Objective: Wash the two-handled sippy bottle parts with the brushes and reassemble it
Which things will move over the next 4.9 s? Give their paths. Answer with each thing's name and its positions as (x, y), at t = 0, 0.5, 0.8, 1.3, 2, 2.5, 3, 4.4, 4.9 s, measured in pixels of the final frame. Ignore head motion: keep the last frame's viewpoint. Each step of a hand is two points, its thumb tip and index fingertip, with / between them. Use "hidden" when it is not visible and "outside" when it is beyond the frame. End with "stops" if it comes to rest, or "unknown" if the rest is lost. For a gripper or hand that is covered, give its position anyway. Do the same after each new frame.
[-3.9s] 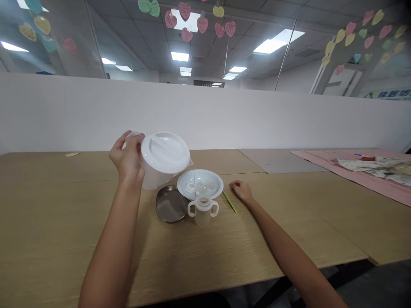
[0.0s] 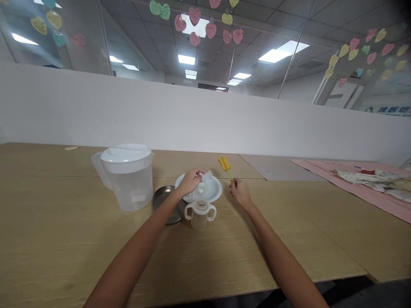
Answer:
yellow sponge brush with green handle: (228, 171) (212, 170) (211, 171) (218, 168) (208, 182) (209, 182) (212, 178) (216, 177) (216, 176)
thin straw with weighted ball: (202, 177) (193, 180) (194, 180) (192, 176) (192, 171) (180, 171) (165, 202) (162, 204) (162, 204)
clear bottle cap: (201, 188) (201, 188) (201, 188) (201, 188) (201, 188) (201, 188) (201, 188) (206, 171) (205, 171)
left hand: (200, 178)/(205, 175) (199, 168)/(200, 168) (198, 166)/(200, 171) (197, 160)/(200, 164) (193, 157)/(197, 159) (187, 160)/(186, 161) (181, 172)/(181, 172) (205, 176)/(209, 166) (200, 175)/(206, 163)
right hand: (232, 183)/(228, 187) (219, 186)/(215, 185) (218, 187)/(214, 187) (222, 184)/(218, 182) (222, 191)/(217, 191) (223, 190)/(219, 188) (224, 189)/(221, 187) (223, 182)/(225, 190) (221, 184)/(227, 192)

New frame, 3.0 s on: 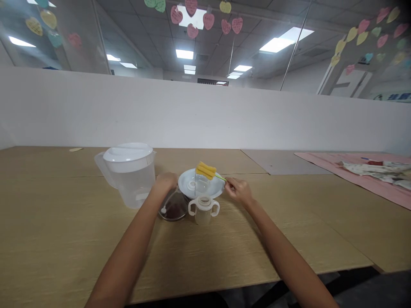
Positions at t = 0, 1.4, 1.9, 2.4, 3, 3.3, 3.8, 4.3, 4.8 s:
clear bottle cap: (202, 186) (208, 167) (207, 167) (171, 184) (174, 191) stops
clear silicone nipple: (208, 186) (208, 186) (208, 186) (208, 186) (208, 186) (205, 185) (201, 184) (196, 171) (204, 165)
left hand: (183, 169)/(183, 169) (207, 172)/(210, 162) (202, 171)/(207, 159) (168, 188)/(175, 179) (182, 182)/(188, 178) (201, 188)/(201, 188) (202, 189)/(203, 187) (199, 168)/(202, 171) (209, 169)/(207, 164)
right hand: (227, 184)/(224, 183) (225, 178)/(228, 186) (223, 179)/(229, 188) (227, 177)/(233, 185) (226, 177)/(232, 185) (225, 178)/(231, 186) (225, 178)/(231, 186) stops

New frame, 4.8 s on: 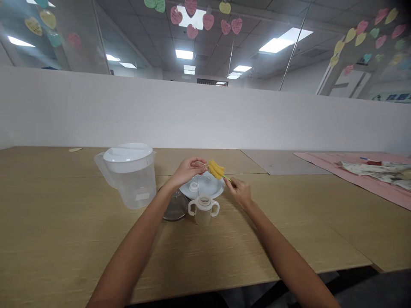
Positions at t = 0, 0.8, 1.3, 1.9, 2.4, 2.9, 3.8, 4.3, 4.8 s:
clear silicone nipple: (204, 166) (185, 173) (174, 200) stops
white screw collar ring: (194, 186) (194, 186) (194, 186) (193, 185) (207, 167) (207, 167) (174, 197) (174, 203) (174, 203)
left hand: (209, 169)/(207, 164) (190, 172)/(187, 177) (174, 199)/(173, 195) (194, 191)/(193, 189) (205, 173)/(204, 171) (204, 174)/(209, 162) (180, 196)/(172, 194) (195, 192)/(193, 187) (209, 211)/(217, 190)

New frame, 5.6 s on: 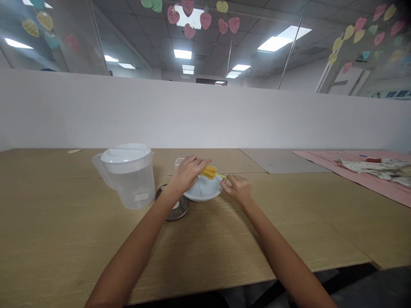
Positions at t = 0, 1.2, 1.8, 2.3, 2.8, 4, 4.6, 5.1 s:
yellow sponge brush with green handle: (216, 175) (226, 185) (229, 200) stops
clear two-handled sippy bottle: (190, 169) (230, 211) (213, 210) stops
thin straw with weighted ball: (162, 202) (162, 202) (162, 202) (164, 203) (162, 198) (196, 162) (197, 164) (199, 161)
thin wire straw brush: (200, 188) (200, 188) (200, 188) (193, 180) (205, 152) (224, 139) (218, 154) (206, 158)
left hand: (199, 173)/(210, 162) (242, 218)/(246, 195) (189, 182)/(186, 182) (178, 190)/(175, 188) (175, 180)/(173, 179) (203, 163)/(207, 164) (202, 165)/(205, 168) (204, 161)/(205, 170)
right hand: (225, 180)/(227, 182) (228, 190)/(233, 191) (233, 182)/(236, 188) (199, 190)/(200, 192) (216, 169)/(211, 163) (211, 157)/(207, 157) (237, 136)/(227, 154) (215, 149)/(208, 153)

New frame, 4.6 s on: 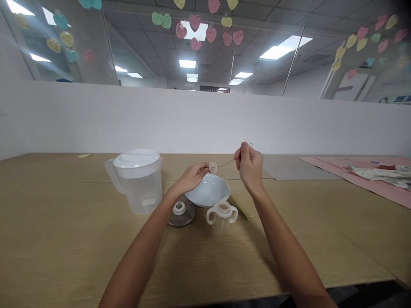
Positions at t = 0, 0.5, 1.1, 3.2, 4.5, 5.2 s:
clear silicone nipple: (179, 207) (179, 207) (179, 207) (177, 203) (200, 176) (207, 176)
white screw collar ring: (179, 208) (179, 208) (179, 208) (177, 204) (200, 178) (207, 180)
thin wire straw brush: (231, 160) (217, 163) (237, 155) (202, 183) stops
left hand: (210, 170)/(213, 173) (212, 167)/(213, 175) (213, 170)/(217, 175) (176, 201)/(178, 201) (200, 173)/(195, 179) (207, 174)/(204, 180)
right hand: (246, 142)/(236, 159) (223, 154)/(215, 159) (267, 138)/(257, 146) (219, 188)/(212, 192) (212, 196)/(205, 164) (204, 186)/(201, 153)

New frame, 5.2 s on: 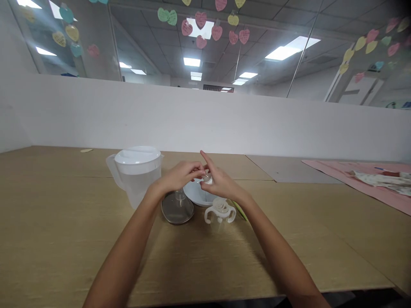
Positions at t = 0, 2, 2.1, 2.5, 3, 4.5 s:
clear bottle cap: (179, 197) (179, 197) (179, 197) (179, 197) (179, 197) (216, 195)
clear silicone nipple: (207, 175) hidden hidden hidden hidden (214, 197)
white screw collar ring: (207, 179) hidden hidden (216, 207) (216, 207) (214, 205)
left hand: (207, 173)/(204, 179) (213, 221)/(222, 206) (213, 221)/(220, 207) (212, 221)/(213, 208) (211, 221)/(214, 209) (216, 202)/(224, 183)

